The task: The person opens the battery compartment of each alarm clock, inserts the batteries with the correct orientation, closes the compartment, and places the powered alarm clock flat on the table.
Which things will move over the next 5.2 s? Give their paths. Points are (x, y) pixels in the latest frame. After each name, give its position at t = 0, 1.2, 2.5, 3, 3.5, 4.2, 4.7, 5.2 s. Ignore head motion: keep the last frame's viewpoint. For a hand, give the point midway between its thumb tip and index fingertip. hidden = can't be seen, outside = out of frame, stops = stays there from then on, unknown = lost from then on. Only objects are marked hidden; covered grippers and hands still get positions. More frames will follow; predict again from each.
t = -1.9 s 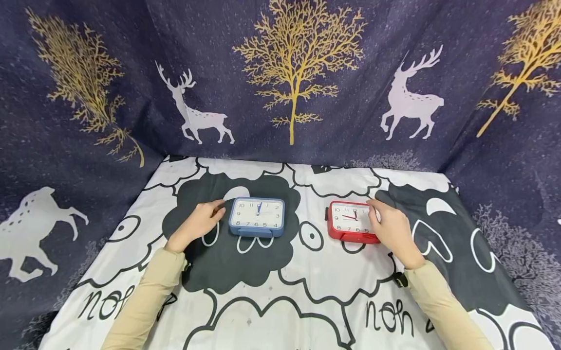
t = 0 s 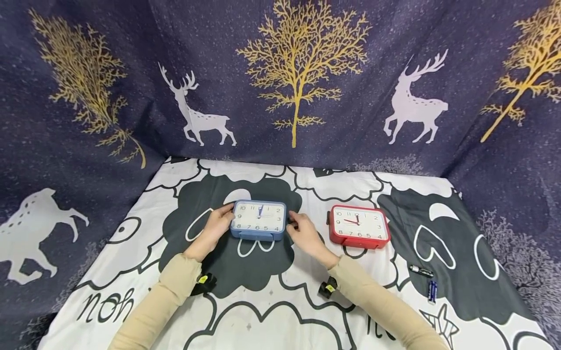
blue alarm clock: (259, 220) (259, 219) (261, 218) (261, 218) (263, 214) (264, 211) stops
left hand: (231, 210) (235, 212) (238, 209) (232, 208) (234, 206) (233, 203) (232, 197) (228, 199)
right hand: (288, 218) (284, 215) (287, 213) (288, 214) (291, 210) (294, 207) (292, 208) (290, 209)

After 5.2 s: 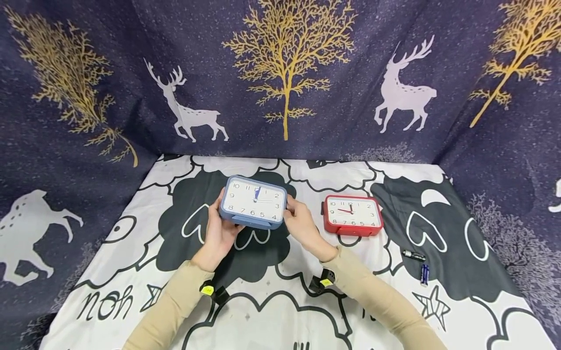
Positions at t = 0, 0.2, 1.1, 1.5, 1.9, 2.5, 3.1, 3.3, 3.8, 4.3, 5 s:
left hand: (221, 195) (221, 192) (231, 195) (236, 199) (235, 203) (236, 207) (242, 206) (239, 205) (241, 200) (249, 201) (254, 202)
right hand: (282, 202) (281, 204) (278, 204) (278, 206) (276, 208) (276, 210) (275, 210) (278, 210) (274, 201) (258, 208) (254, 212)

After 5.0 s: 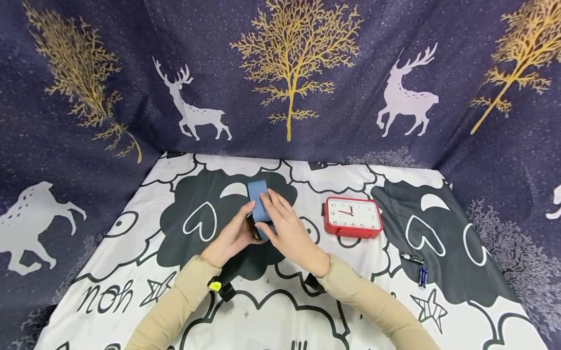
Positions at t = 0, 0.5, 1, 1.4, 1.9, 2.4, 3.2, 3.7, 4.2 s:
left hand: (257, 201) (253, 200) (245, 205) (245, 207) (242, 209) stops
right hand: (257, 210) (263, 209) (266, 207) (268, 206) (274, 205) (283, 204) (288, 205) (288, 208) (286, 214)

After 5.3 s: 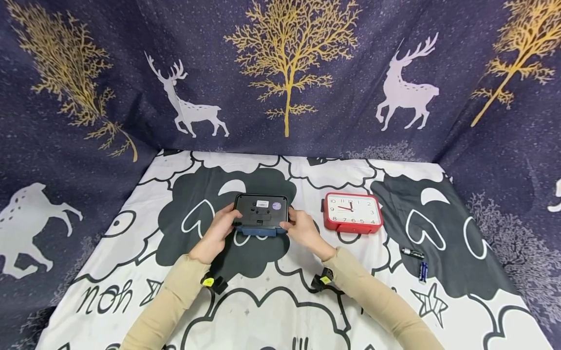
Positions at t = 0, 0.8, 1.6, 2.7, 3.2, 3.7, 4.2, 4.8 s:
right hand: (281, 217) (280, 218) (277, 214) (257, 218) (257, 220) (256, 221) (261, 220) (262, 221)

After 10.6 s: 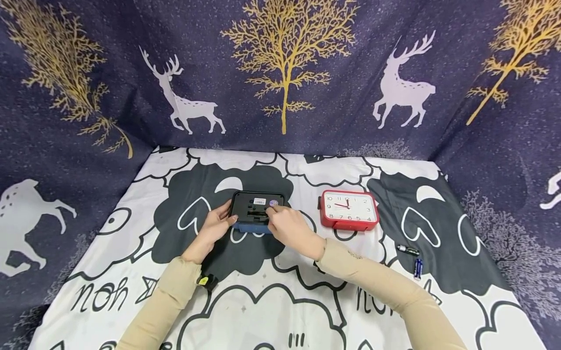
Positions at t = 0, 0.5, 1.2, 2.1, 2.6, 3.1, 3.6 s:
black battery cover: (260, 214) (266, 220) (272, 228) (282, 239) (282, 241) (283, 242) (288, 240)
right hand: (271, 220) (274, 222) (280, 233) (288, 241) (291, 242) (291, 244) (304, 241)

